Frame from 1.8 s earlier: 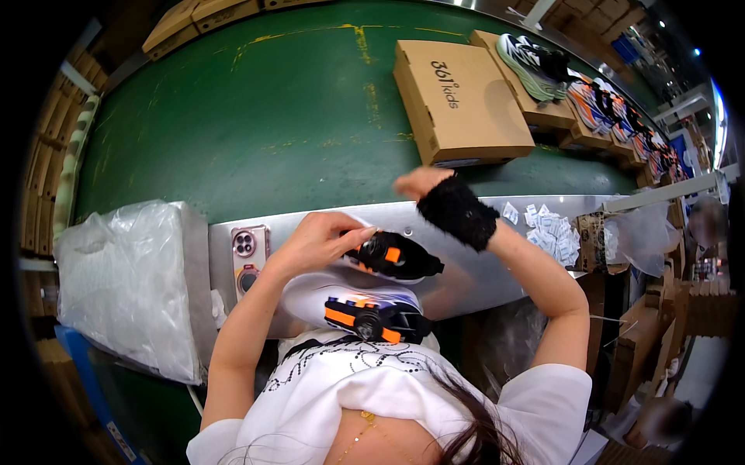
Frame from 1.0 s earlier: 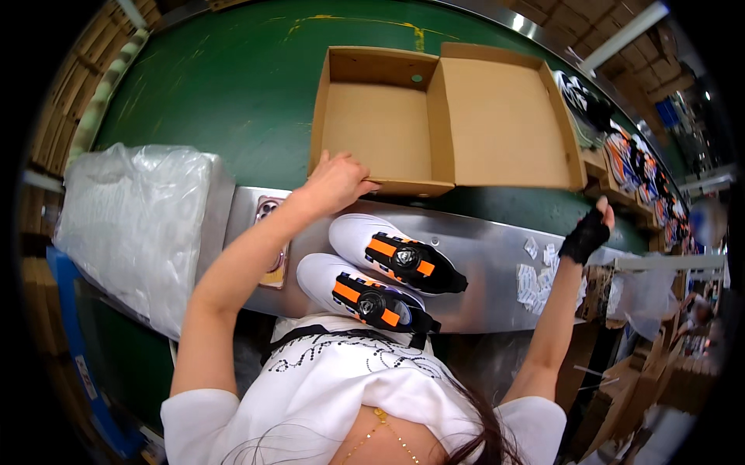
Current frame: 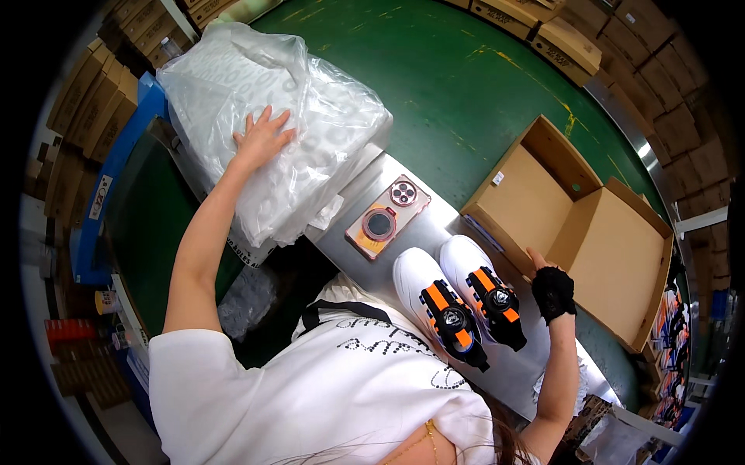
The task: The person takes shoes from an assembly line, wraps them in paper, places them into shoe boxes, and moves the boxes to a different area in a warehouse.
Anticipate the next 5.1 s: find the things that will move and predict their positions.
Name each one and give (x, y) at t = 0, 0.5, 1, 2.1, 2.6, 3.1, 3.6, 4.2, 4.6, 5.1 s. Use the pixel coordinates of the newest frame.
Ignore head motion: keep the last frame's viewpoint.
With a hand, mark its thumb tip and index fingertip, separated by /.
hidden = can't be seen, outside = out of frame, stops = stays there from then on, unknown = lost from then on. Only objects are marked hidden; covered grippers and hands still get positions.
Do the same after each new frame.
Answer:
brown 361 kids shoe box: (567, 227) (565, 222) (582, 238) (582, 238) (582, 238) (527, 197) (524, 184) (516, 179) (521, 182) (519, 184)
white, orange and black sneaker: (438, 308) (438, 308) (438, 308) (429, 287) (514, 140) (463, 142) hidden hidden hidden hidden
white, orange and black sneaker: (481, 291) (481, 291) (481, 291) (481, 291) (481, 291) (481, 291) (481, 291) (481, 291) (481, 291) (489, 274)
white patterned wrapping paper sheet: (274, 134) (260, 116) (582, 149) (559, 193) (546, 146) (546, 175) (556, 182) (535, 162) (543, 162) (543, 162)
left hand: (293, 135)/(285, 115) (212, 53)/(210, 63) (628, 140)/(632, 113) (460, 95)/(451, 98) (448, 35)/(435, 43) (436, 49)/(443, 50) (499, 180)/(506, 170) (447, 156)/(463, 120) (473, 220)/(476, 200) (477, 285)/(491, 249)
right hand: (540, 272)/(533, 251) (527, 267)/(524, 246) (608, 191)/(620, 187) (445, 334)/(452, 326) (506, 161)/(518, 167) (559, 237)/(579, 217) (549, 255)/(567, 239) (537, 260)/(544, 235) (545, 263)/(552, 245) (552, 244)/(570, 237)

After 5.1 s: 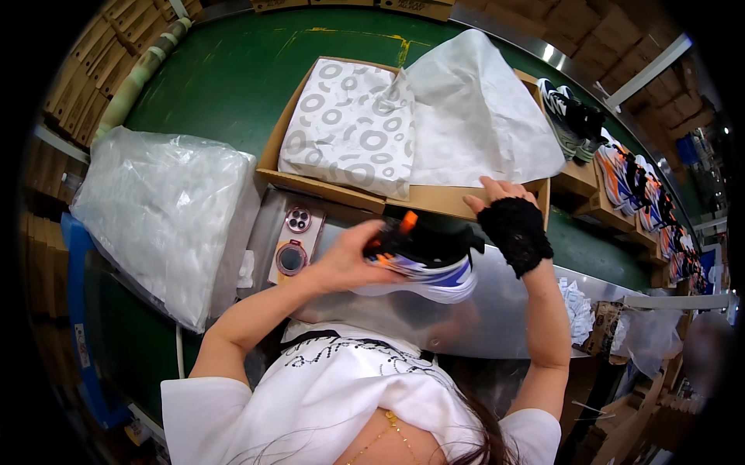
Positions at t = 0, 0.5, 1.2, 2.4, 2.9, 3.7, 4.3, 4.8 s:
brown 361 kids shoe box: (407, 157) (436, 182) (413, 122) (308, 52) (84, 189) (127, 368) (127, 368) hidden
white, orange and black sneaker: (417, 260) (361, 118) (403, 120) hidden hidden hidden hidden hidden
white patterned wrapping paper sheet: (413, 126) (413, 126) (430, 95) hidden hidden hidden hidden hidden
brown 361 kids shoe box: (570, 172) (570, 172) (570, 172) (532, 135) (520, 148) (473, 168) (473, 168) (471, 156)
navy and green sneaker: (561, 120) (561, 120) (561, 120) (561, 120) (561, 120) (474, 135) (393, 280) (382, 296)
navy and green sneaker: (585, 123) (585, 123) (585, 123) (585, 123) (585, 123) (524, 135) (448, 223) (415, 252)
left hand: (404, 281)/(403, 239) (329, 145)/(318, 102) (394, 95)/(404, 115) (183, 68)/(231, 61) (58, 259)/(76, 232) (82, 235)/(80, 234) (401, 187)/(405, 188) (419, 157)/(396, 148)
right hand: (470, 200)/(487, 182) (485, 210)/(496, 187) (425, 191)/(454, 155) (549, 153)/(548, 162) (538, 167)/(528, 173) (475, 165)/(494, 143) (433, 294)/(451, 248) (441, 336)/(431, 307)

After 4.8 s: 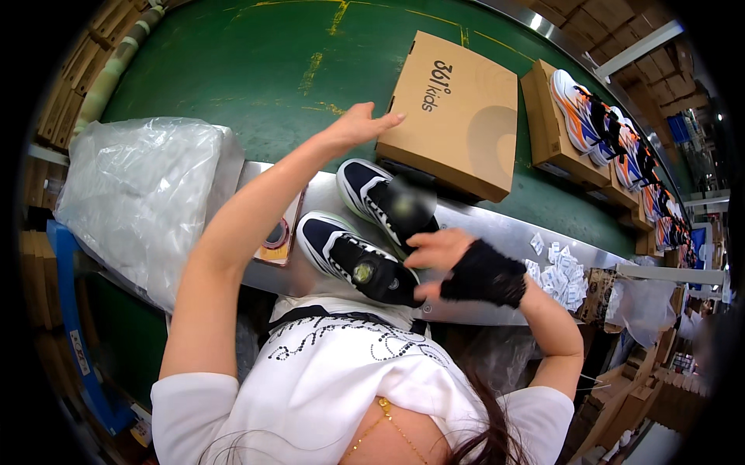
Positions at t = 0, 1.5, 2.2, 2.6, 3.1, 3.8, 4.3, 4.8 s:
brown 361 kids shoe box: (452, 114) (479, 115) (454, 102) (454, 102) (478, 110) (456, 136) stops
small white desiccant packet: hidden hidden hidden (473, 107) (407, 121) stops
white patterned wrapping paper sheet: hidden hidden hidden hidden (156, 192) (135, 196) (366, 69) (498, 75)
left hand: (397, 116)/(374, 110) (339, 147)/(335, 135) (126, 207)/(119, 198) (146, 198)/(136, 191) (126, 190)/(123, 188) (103, 173)/(92, 180) outside (367, 76)/(351, 81)
right hand: (426, 299)/(414, 269) (561, 182)/(546, 185) (545, 274)/(554, 259) (492, 151)/(512, 98) (543, 181)/(539, 181) (509, 176)/(500, 148) (421, 82)/(467, 41) (630, 167)/(635, 161)

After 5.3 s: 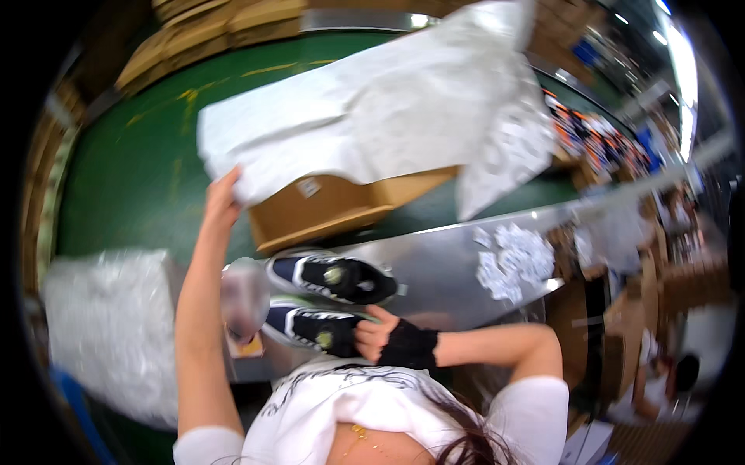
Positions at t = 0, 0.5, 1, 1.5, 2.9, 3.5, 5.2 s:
brown 361 kids shoe box: (343, 200) (343, 200) (343, 200) (343, 200) (256, 165) (255, 156) outside
navy and green sneaker: (320, 329) (294, 150) hidden hidden hidden hidden hidden
white patterned wrapping paper sheet: (384, 116) (313, 150) (330, 131) (316, 146) hidden hidden hidden
white, orange and blue sneaker: hidden hidden hidden hidden (295, 101) (295, 101) (334, 168)
white, orange and blue sneaker: hidden hidden hidden hidden (394, 90) (394, 90) (402, 174)
left hand: (238, 166)/(240, 165) (171, 189)/(175, 182) (307, 202)/(304, 168) (311, 295)/(305, 246) (204, 176)/(215, 190) (187, 165)/(215, 169) outside
right hand: (365, 348)/(368, 344) (292, 177)/(306, 173) (367, 152)/(372, 106) (392, 269)/(389, 270) (312, 203)/(279, 185) (329, 126)/(323, 80) (366, 175)/(376, 152)

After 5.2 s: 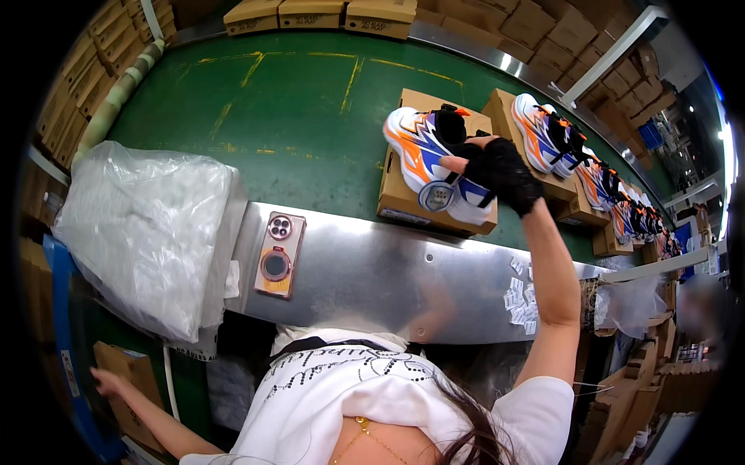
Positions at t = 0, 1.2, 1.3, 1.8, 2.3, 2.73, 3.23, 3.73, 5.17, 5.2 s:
brown 361 kids shoe box: (433, 169) (439, 155) (445, 157) (467, 143) (530, 174) (520, 177) (412, 133) stops
white, orange and blue sneaker: (421, 151) (357, 290) stops
white, orange and blue sneaker: (468, 180) (376, 235) stops
small white desiccant packet: hidden hidden hidden hidden hidden hidden hidden (443, 194) (369, 193) (369, 193)
white patterned wrapping paper sheet: hidden hidden hidden hidden hidden hidden hidden (156, 239) (462, 128) (463, 129)
brown 361 kids shoe box: (521, 149) (521, 149) (529, 154) (547, 174) (527, 200) stops
left hand: (90, 366)/(97, 376) (389, 166)/(374, 165) (398, 163)/(384, 151) (425, 145)/(413, 126) (488, 182)/(471, 152) (391, 153)/(379, 128) (201, 166)/(202, 160) (174, 242)/(156, 230) (301, 138)/(272, 138) (298, 136)/(273, 146)
right hand: (447, 163)/(456, 153) (491, 194)/(489, 193) (522, 187)/(521, 191) (544, 197)/(538, 204) (519, 233)/(530, 208) (551, 207)/(551, 199) (507, 270)/(510, 259) (452, 198)/(458, 174) (590, 222)/(595, 220) (587, 225)/(590, 223)

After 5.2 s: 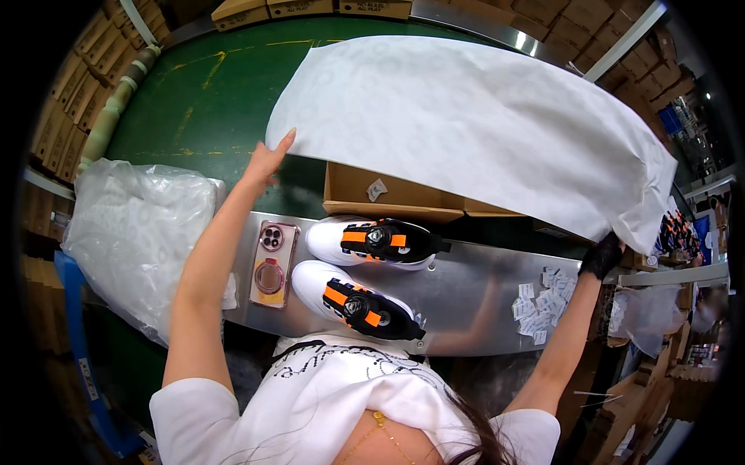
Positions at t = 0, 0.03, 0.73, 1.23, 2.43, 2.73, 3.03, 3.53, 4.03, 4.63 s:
brown 361 kids shoe box: (419, 195) (419, 195) (419, 195) (419, 195) (419, 195) (419, 195) (423, 145) (357, 130) (362, 135) (318, 105)
white, orange and blue sneaker: (355, 302) (355, 302) (355, 202) (373, 151) hidden hidden hidden hidden hidden hidden
white, orange and blue sneaker: (375, 242) (375, 242) (375, 242) (375, 242) (370, 238) (353, 188) (347, 113) hidden hidden hidden
white patterned wrapping paper sheet: (477, 122) (478, 124) (457, 150) (446, 140) (411, 132) (411, 132) (411, 132) (411, 132) hidden hidden
left hand: (297, 135)/(270, 135) (293, 133)/(272, 142) (309, 163)/(300, 167) (273, 135)/(281, 136) (353, 258)/(348, 209) (323, 217)/(310, 165) (329, 95)/(339, 107) (283, 116)/(296, 120) (303, 133)/(319, 141) (213, 93)/(266, 86)
right hand: (618, 229)/(622, 227) (615, 233)/(617, 229) (400, 260)/(408, 257) (372, 165)/(385, 174) (413, 255)/(413, 243) (410, 235)/(408, 211) (426, 229)/(430, 210) (413, 188)/(416, 143) (418, 188)/(399, 159) (400, 144)/(415, 70)

